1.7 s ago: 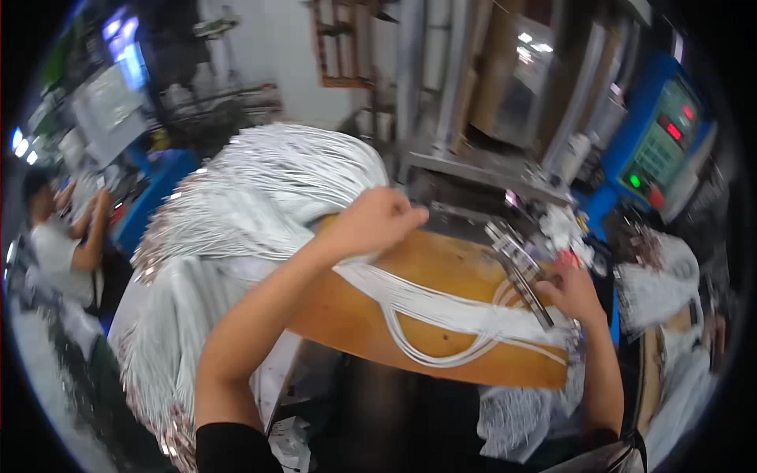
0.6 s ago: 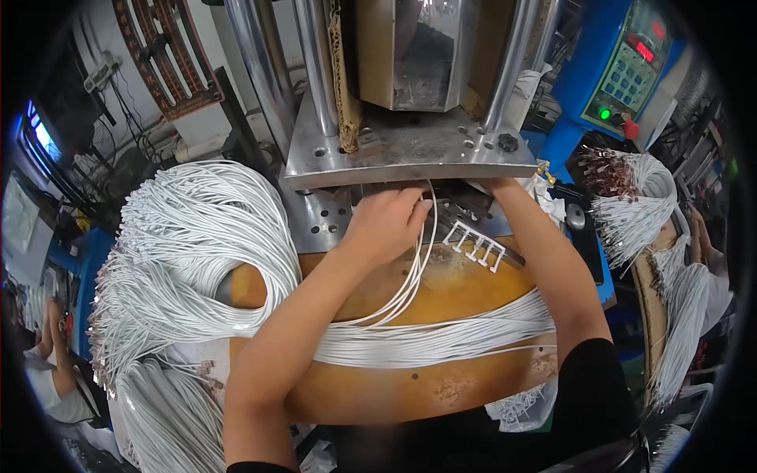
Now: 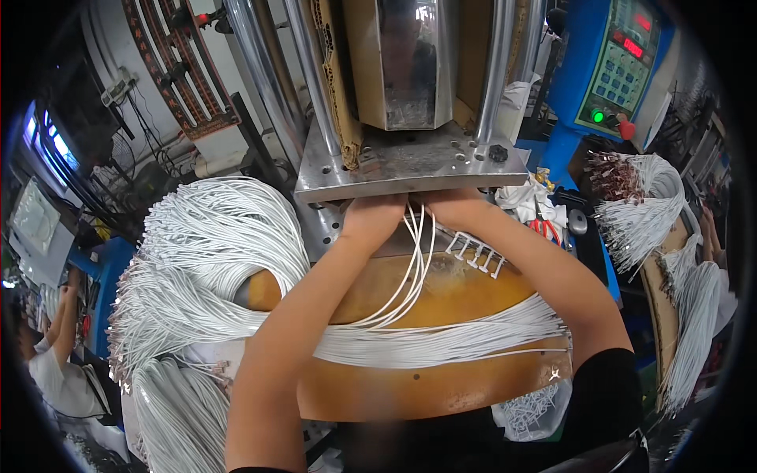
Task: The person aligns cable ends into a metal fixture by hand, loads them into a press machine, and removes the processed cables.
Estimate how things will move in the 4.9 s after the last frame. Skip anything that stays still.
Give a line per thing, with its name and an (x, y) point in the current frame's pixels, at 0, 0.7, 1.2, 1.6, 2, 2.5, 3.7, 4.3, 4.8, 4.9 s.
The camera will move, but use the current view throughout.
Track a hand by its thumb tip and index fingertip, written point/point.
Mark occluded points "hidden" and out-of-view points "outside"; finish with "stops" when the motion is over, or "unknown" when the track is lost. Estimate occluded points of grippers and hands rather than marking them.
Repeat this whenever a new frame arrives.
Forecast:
metal fixture bar: (489, 250) (489, 250) (489, 250) (489, 250) (489, 250) (489, 250) (489, 250) (473, 236) (481, 253) (471, 252)
white plastic runner: (475, 253) (475, 253) (475, 253) (475, 253) (475, 253) (564, 289) hidden hidden hidden hidden
small bunch of white cables: hidden hidden hidden hidden hidden hidden (484, 345) (438, 381) stops
left hand: (396, 203)/(398, 180) (382, 216)/(377, 190) (334, 409)/(347, 374) (332, 408)/(346, 373) (382, 412)/(394, 376) (435, 339)/(420, 319) (443, 381)/(445, 382) (478, 278)/(477, 294) (480, 300)/(481, 300) (479, 303)/(480, 303)
right hand: (415, 196)/(408, 181) (441, 199)/(431, 182) (510, 387)/(507, 347) (511, 381)/(505, 344) (496, 358)/(495, 309) (567, 282)/(569, 272) (513, 309)/(510, 295) (501, 266)/(494, 245) (493, 269)/(482, 271) (486, 274)/(475, 273)

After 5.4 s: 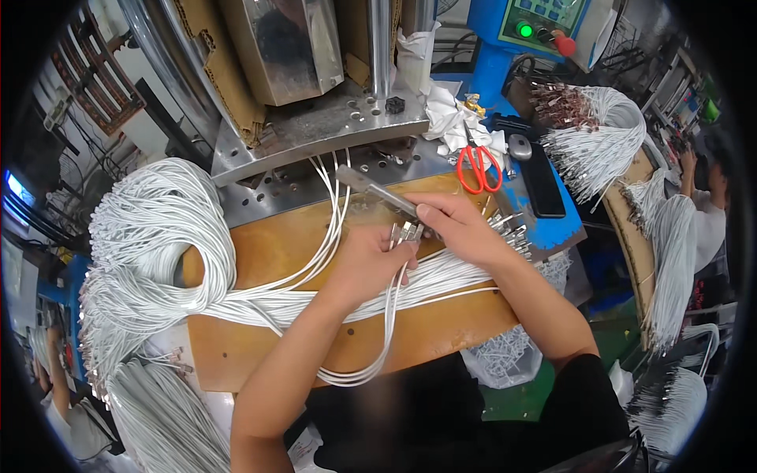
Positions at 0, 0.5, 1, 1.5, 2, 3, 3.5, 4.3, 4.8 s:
metal fixture bar: hidden hidden hidden hidden hidden hidden (348, 153) (391, 176) (391, 176)
metal fixture bar: (386, 195) (383, 205) (400, 189) (395, 209) (399, 214) (429, 225) (429, 225) (396, 205) hidden
white plastic runner: hidden hidden hidden hidden hidden hidden (343, 162) (376, 185) (376, 185)
small bunch of white cables: (332, 236) (332, 236) (332, 236) (332, 236) (332, 236) (350, 227) (357, 251) hidden hidden
small bunch of white cables: (386, 337) (385, 342) (391, 334) (391, 337) (391, 341) (389, 342) (389, 342) (383, 332) (343, 255)
left hand: (414, 246)/(413, 257) (410, 236)/(408, 256) (398, 227)/(401, 247) (402, 235)/(400, 257) (391, 236)/(390, 249) (338, 171)/(353, 174) (357, 251)/(368, 263) (396, 247)/(386, 229) (360, 174)/(350, 179)
right hand: (414, 212)/(396, 203) (420, 222)/(404, 211) (430, 216)/(419, 208) (425, 231)/(415, 216) (426, 237)/(419, 222) (368, 110)/(370, 99) (374, 151)/(392, 154) (446, 219)/(452, 209) (375, 112)/(373, 102)

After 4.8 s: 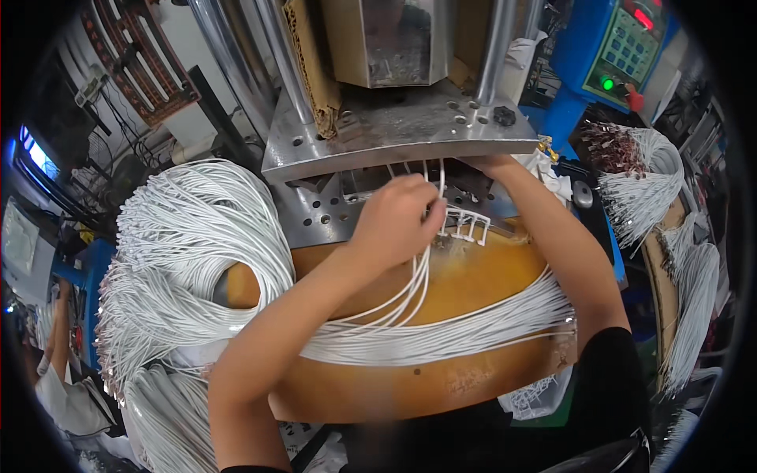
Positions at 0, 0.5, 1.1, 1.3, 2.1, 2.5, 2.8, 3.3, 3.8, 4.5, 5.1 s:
small bunch of white cables: (414, 290) (409, 278) (411, 268) (412, 272) (418, 272) stops
small bunch of white cables: hidden hidden hidden hidden hidden hidden hidden hidden hidden (433, 294) (455, 366)
left hand: (442, 210)/(429, 212) (400, 177)/(394, 161) (381, 171)/(386, 148) (378, 178)/(379, 154) (340, 407)/(343, 376) (329, 404)/(340, 373) (335, 406)/(342, 377) (508, 343)/(508, 307) (386, 336)/(381, 318) (370, 303)/(370, 310) (512, 284)/(510, 294)
right hand: (450, 141)/(446, 129) (430, 162)/(424, 147) (400, 166)/(396, 147) (416, 168)/(409, 150) (513, 376)/(508, 336) (517, 370)/(507, 333) (515, 371)/(508, 332) (480, 211)/(481, 198) (489, 326)/(497, 293) (495, 299)/(496, 285) (510, 273)/(504, 247)

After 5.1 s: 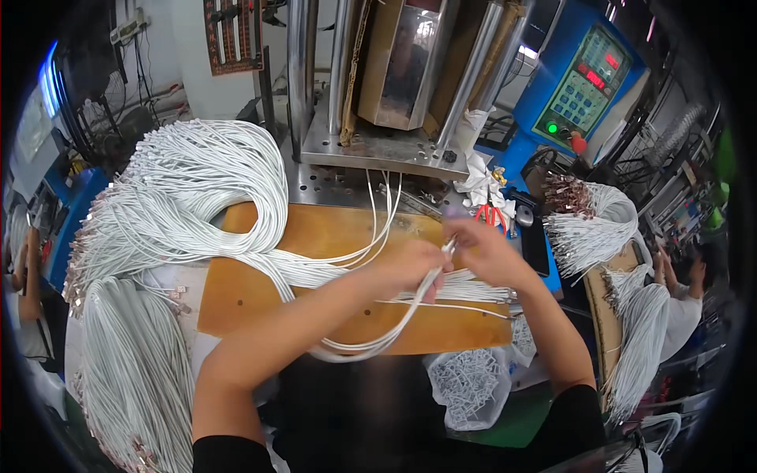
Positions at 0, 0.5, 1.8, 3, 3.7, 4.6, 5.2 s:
metal fixture bar: (416, 203) (423, 213) (415, 223) (425, 223) (434, 236) stops
small bunch of white cables: (382, 234) (382, 234) (382, 234) (382, 234) (382, 236) (369, 239) (303, 212)
small bunch of white cables: (400, 325) (392, 310) (403, 315) (399, 309) (406, 313) (395, 321) (395, 321)
left hand: (454, 257)/(452, 270) (428, 234)/(433, 243) (429, 253)/(428, 264) (412, 242)/(412, 250) (384, 201)/(382, 195) (384, 200)/(393, 203) (290, 221)/(295, 236)
right hand: (453, 250)/(451, 230) (448, 233)/(440, 223) (441, 243)/(429, 239) (442, 249)/(439, 244) (444, 249)/(447, 246) (412, 154)/(413, 145) (437, 202)/(449, 205)

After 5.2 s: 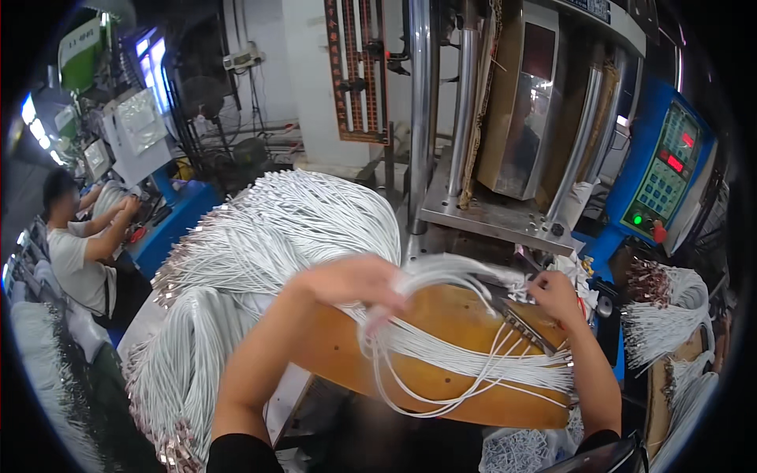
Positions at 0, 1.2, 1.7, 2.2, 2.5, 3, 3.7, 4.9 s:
metal fixture bar: (522, 326) (498, 246) hidden hidden hidden hidden hidden hidden
metal fixture bar: (506, 277) hidden hidden hidden hidden (522, 296) stops
white plastic runner: (502, 281) (512, 298) stops
small bunch of white cables: (467, 390) (460, 323) (458, 317) (463, 321) (463, 319) (475, 310) stops
left hand: (400, 294)/(401, 306) (501, 281)/(487, 280) (474, 256)/(476, 243) (468, 251)/(475, 235) (458, 249)/(465, 231) (412, 363)/(427, 328) (356, 393)/(382, 361) (342, 419)/(331, 390)
right hand: (525, 286)/(535, 289) (519, 244)/(521, 233) (497, 250)/(497, 237) (487, 249)/(487, 238) (498, 251)/(496, 237) (508, 384)/(514, 345) (513, 418)/(527, 383) unknown

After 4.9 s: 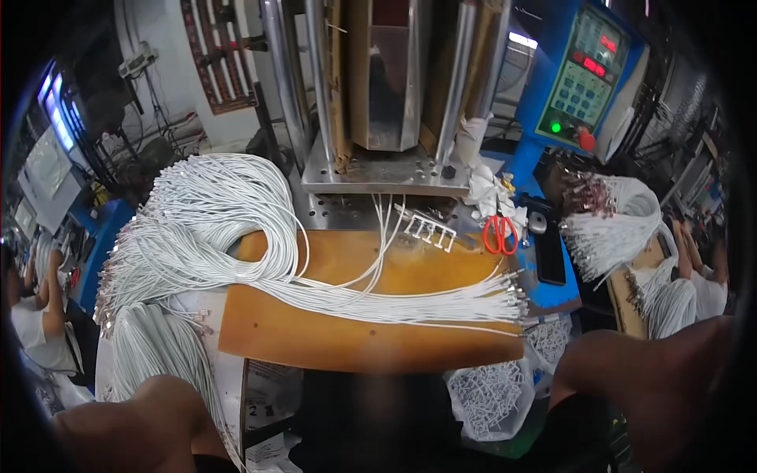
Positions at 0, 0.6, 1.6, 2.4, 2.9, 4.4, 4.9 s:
metal fixture bar: (442, 228) (442, 228) (442, 228) (442, 228) (431, 227) (424, 235) (427, 244)
small bunch of white cables: hidden hidden (415, 270) (412, 357) (396, 338) (404, 336) (403, 338)
left hand: (254, 398)/(232, 369) (321, 318)/(318, 295) (381, 281)/(375, 283) (459, 312)/(454, 331) (430, 259)/(431, 269) (430, 263)/(425, 278) (426, 265)/(420, 281)
right hand: (657, 397)/(662, 389) (486, 238)/(484, 214) (475, 289)/(481, 280) (477, 265)/(466, 253) (448, 247)/(446, 237) (445, 258)/(440, 257) (443, 264)/(443, 257)

